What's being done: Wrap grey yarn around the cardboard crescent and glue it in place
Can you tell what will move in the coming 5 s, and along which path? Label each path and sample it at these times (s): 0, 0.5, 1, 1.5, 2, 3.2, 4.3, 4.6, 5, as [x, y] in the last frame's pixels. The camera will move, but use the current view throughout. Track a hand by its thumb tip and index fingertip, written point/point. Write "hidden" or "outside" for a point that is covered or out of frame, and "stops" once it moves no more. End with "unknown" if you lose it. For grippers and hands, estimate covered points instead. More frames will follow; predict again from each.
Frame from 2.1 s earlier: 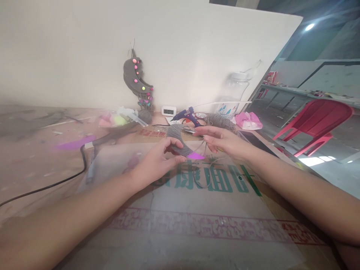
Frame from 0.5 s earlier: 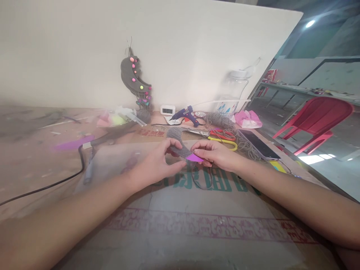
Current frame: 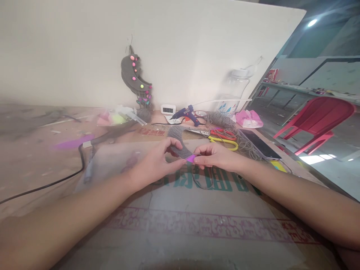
yarn-wrapped purple crescent: [177, 142] [177, 142] [177, 142] [177, 140] [175, 133] [177, 141] [176, 133] [171, 139] [161, 136]
grey yarn strand: [196, 173] [195, 173] [193, 165] [192, 160] [198, 171] [201, 171] [200, 169] [195, 170] [191, 163]
left hand: [184, 160]/[180, 150] [181, 158]/[181, 150] [173, 149]/[177, 150] [175, 149]/[176, 151] [176, 146]/[179, 145] [185, 159]/[181, 152] [180, 149]/[176, 134] [181, 144]/[180, 142] [174, 141]/[171, 153]
right hand: [192, 162]/[194, 165] [193, 161]/[196, 165] [191, 160]/[194, 159] [192, 157]/[192, 159] [187, 161]/[188, 164] [192, 154]/[194, 155] [192, 152]/[195, 155] [193, 159]/[194, 161] [189, 159]/[188, 154]

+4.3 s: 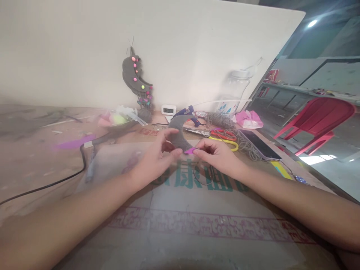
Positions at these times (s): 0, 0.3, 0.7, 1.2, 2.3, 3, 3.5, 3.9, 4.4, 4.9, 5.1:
yarn-wrapped purple crescent: [177, 133] [171, 140] [162, 137] [162, 134] [163, 132] [160, 132] stops
blue hot glue gun: [187, 112] [187, 112] [187, 112] [187, 112] [186, 109] [212, 131] [206, 152] [205, 152] [206, 152] [207, 149] [208, 149]
grey yarn strand: [200, 170] [195, 170] [191, 164] [193, 169] stops
left hand: [180, 149]/[176, 135] [181, 144]/[181, 143] [174, 141]/[172, 153] unknown
right hand: [192, 152]/[196, 156] [193, 159]/[195, 161] [190, 159]/[188, 154] [184, 153]/[187, 161] [189, 116]/[191, 113] [203, 140]/[202, 142] [199, 159]/[204, 160] [197, 159]/[205, 160] [198, 158]/[205, 159] [199, 156]/[206, 157] [199, 155]/[204, 155]

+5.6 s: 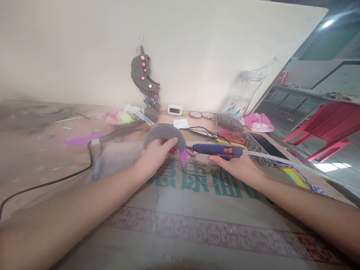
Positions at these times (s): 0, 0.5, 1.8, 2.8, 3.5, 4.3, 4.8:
yarn-wrapped purple crescent: [166, 131] [166, 131] [169, 133] [164, 129] [169, 132] [168, 132] [176, 137]
blue hot glue gun: [218, 151] [218, 146] [192, 112] stops
grey yarn strand: [200, 173] [200, 173] [200, 173] [191, 174] [201, 165] [192, 172] [200, 169]
left hand: [178, 138]/[177, 149] [177, 137]/[176, 149] [179, 139]/[178, 152] [175, 133]/[175, 145] [181, 139]/[177, 153] [180, 137]/[177, 151] [187, 147]/[180, 162]
right hand: [208, 156]/[209, 153] [209, 151]/[211, 150] [191, 116]/[193, 116] [190, 181]/[193, 179] [201, 152]/[203, 145] [192, 171]/[196, 166] [194, 156]/[194, 160]

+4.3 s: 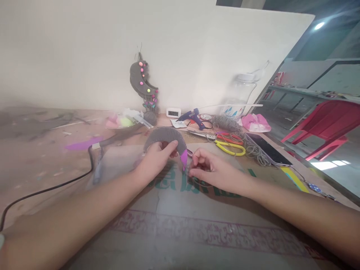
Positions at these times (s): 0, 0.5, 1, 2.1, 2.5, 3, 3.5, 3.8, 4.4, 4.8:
yarn-wrapped purple crescent: [167, 135] [174, 140] [175, 140] [187, 137] [186, 137] [185, 137] [186, 137] [185, 136] [184, 136] [178, 134]
grey yarn strand: [191, 174] [198, 170] [199, 168] [202, 172] [202, 174] [203, 174] [202, 179] [202, 179] [203, 171] [202, 166]
left hand: [179, 140]/[176, 153] [186, 149]/[179, 164] [185, 148]/[180, 162] [193, 158]/[184, 163] [192, 167]/[191, 156] [190, 165]/[190, 156] [190, 167]/[190, 155] [190, 166]/[190, 155] [191, 157]/[189, 154] [181, 147]/[184, 148]
right hand: [191, 173]/[195, 168] [193, 158]/[193, 162] [197, 159]/[196, 161] [197, 153]/[199, 161] [195, 154]/[201, 164] [195, 155]/[200, 166] [192, 164]/[197, 169] [193, 161]/[199, 169] [203, 146]/[198, 151] [201, 152]/[200, 155]

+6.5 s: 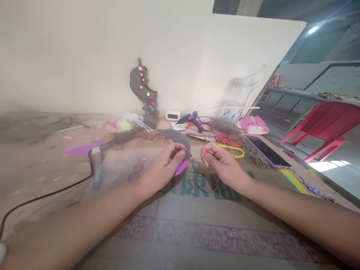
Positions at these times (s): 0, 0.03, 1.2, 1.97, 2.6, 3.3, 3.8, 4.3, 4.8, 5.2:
yarn-wrapped purple crescent: [178, 137] [178, 137] [175, 138] [175, 139] [178, 147] [172, 137] stops
blue hot glue gun: [191, 119] [191, 119] [191, 119] [191, 119] [191, 119] [191, 119] [191, 119] [195, 114] [200, 112] [193, 114]
grey yarn strand: [201, 168] [200, 167] [201, 179] [203, 175] [206, 182] [199, 168] [195, 175] stops
left hand: [184, 151]/[186, 152] [184, 151]/[186, 152] [184, 147]/[178, 160] [185, 148]/[179, 163] [195, 164]/[195, 153] [180, 144]/[179, 143] [176, 140]/[177, 145] stops
right hand: [204, 153]/[203, 157] [204, 152]/[202, 154] [191, 163]/[189, 162] [201, 148]/[193, 160] [196, 162]/[193, 161] [211, 132]/[212, 143] [197, 125]/[198, 120] [195, 120]/[199, 118] [196, 118]/[197, 123] [188, 119]/[190, 126]

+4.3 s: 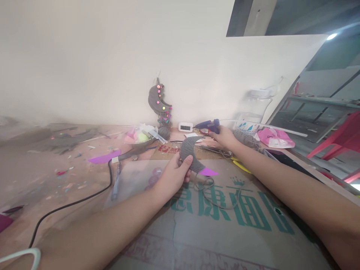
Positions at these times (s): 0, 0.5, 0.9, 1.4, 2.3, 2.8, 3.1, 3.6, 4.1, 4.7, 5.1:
blue hot glue gun: [209, 126] [214, 125] [207, 126] [205, 121] [239, 175] [239, 182] [239, 181] [237, 181] [238, 181] [239, 180] [239, 178]
right hand: [209, 132]/[212, 130] [210, 130]/[211, 136] [202, 132]/[204, 138] [199, 128]/[202, 132] [230, 182]/[231, 183] [227, 187]/[237, 190] [227, 187]/[239, 190] [226, 187]/[236, 189] [226, 186]/[236, 188] [227, 185]/[223, 178] [227, 182]/[223, 175]

